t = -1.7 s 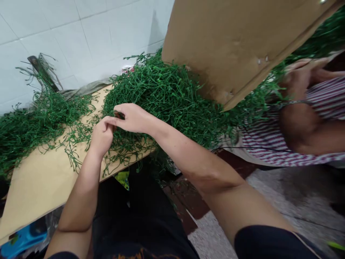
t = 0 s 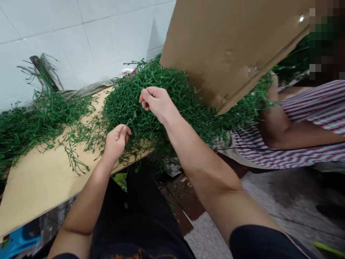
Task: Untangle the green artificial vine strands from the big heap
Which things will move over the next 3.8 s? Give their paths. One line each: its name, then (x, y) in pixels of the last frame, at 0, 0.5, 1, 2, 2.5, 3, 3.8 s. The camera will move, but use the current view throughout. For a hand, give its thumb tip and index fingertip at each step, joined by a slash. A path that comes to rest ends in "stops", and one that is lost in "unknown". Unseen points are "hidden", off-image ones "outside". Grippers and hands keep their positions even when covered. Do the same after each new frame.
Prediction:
green branched vine sprig: (75, 159) (75, 159) (75, 159) (75, 159) (75, 159) (75, 159) (80, 166)
left hand: (128, 126)/(130, 136) (126, 125)/(129, 130) (125, 122)/(128, 129) (135, 134)/(137, 139) (131, 116)/(134, 123) (137, 130)/(138, 134) (77, 154)/(79, 158)
right hand: (137, 87)/(139, 100) (123, 119)/(129, 123) (121, 114)/(124, 118) (155, 77)/(161, 88) (126, 110)/(131, 116) unknown

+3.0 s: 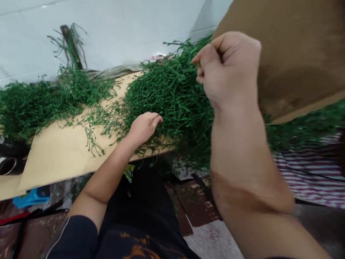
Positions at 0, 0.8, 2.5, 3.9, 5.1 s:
green branched vine sprig: (93, 142) (95, 147) (96, 136) (100, 135) hidden
left hand: (163, 122)/(162, 127) (94, 136)/(95, 140) (95, 139)/(97, 146) (112, 137)/(110, 134) (109, 107)/(113, 111)

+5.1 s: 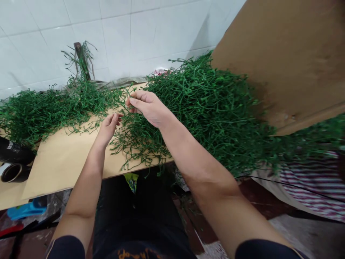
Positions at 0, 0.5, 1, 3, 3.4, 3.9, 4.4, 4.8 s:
green vine sprig with pale buds: (126, 100) (127, 99) (119, 113) (126, 89) (132, 84) (139, 76) (122, 113) (116, 118)
left hand: (120, 114)/(123, 118) (124, 113)/(124, 118) (124, 117)/(121, 126) (133, 124)/(133, 121) (133, 135)/(131, 145) (133, 128)/(121, 113) (119, 111)/(116, 114) (102, 103)/(107, 114)
right hand: (126, 101)/(127, 106) (130, 94)/(135, 100) (120, 111)/(125, 117) (119, 102)/(125, 102) (134, 93)/(134, 93) (128, 87)/(134, 93) (119, 121)/(125, 123) (119, 123)/(128, 130)

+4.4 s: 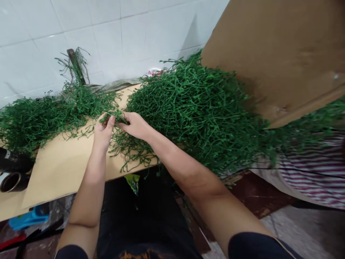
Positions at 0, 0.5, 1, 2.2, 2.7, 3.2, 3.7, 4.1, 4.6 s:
green vine sprig with pale buds: (117, 117) (111, 122) (131, 128) (133, 103) (138, 87) (124, 115) (127, 112) (132, 90) (123, 111)
left hand: (114, 115)/(111, 118) (96, 108)/(103, 119) (68, 109)/(76, 120) (118, 121)/(118, 129) (119, 133)/(118, 131) (124, 115)/(120, 111) (126, 124)/(127, 127) (122, 130)/(124, 131) (119, 124)/(118, 122)
right hand: (114, 124)/(120, 126) (114, 126)/(124, 133) (128, 134)/(142, 142) (128, 112)/(134, 122) (134, 101)/(140, 108) (124, 121)/(128, 129) (130, 110)/(143, 117) (139, 86)/(149, 102) (124, 118)/(127, 127)

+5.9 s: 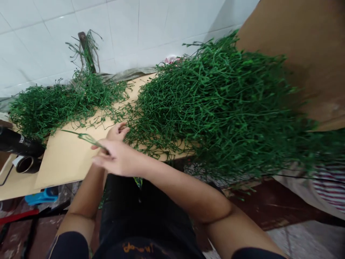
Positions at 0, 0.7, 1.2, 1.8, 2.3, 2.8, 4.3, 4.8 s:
small tangled clump of green vines: hidden hidden (94, 95) (97, 95) (106, 120) (115, 103) (117, 119) (115, 124)
left hand: (129, 127)/(127, 124) (115, 137)/(115, 132) (108, 126)/(104, 119) (85, 87)/(91, 87) (102, 112)/(103, 108) (125, 129)/(122, 119) (123, 129)/(118, 125) (116, 124)/(112, 125)
right hand: (90, 161)/(91, 155) (98, 130)/(102, 120) (137, 107)/(129, 111) (126, 156)/(120, 150) (128, 126)/(128, 126) (122, 95)/(125, 100) (127, 112)/(132, 118) (118, 118)/(121, 124)

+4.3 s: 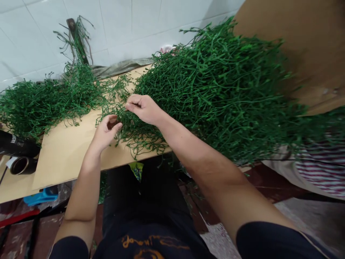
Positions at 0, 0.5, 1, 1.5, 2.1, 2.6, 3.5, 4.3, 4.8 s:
small tangled clump of green vines: (115, 114) (113, 119) (111, 113) (109, 116) (108, 105) (110, 107) (110, 107) (110, 107) hidden
left hand: (121, 124)/(116, 121) (114, 120)/(110, 120) (108, 120)/(106, 130) (118, 129)/(115, 139) (105, 129)/(107, 143) (95, 125)/(103, 133) (99, 108)/(94, 102) (126, 132)/(122, 123) (111, 105)/(112, 114)
right hand: (124, 106)/(129, 112) (115, 113)/(119, 119) (119, 99)/(120, 100) (108, 101)/(111, 101) (121, 81)/(121, 83) (113, 99)/(117, 84) (106, 84)/(115, 92) (113, 68)/(115, 84) (102, 82)/(107, 93)

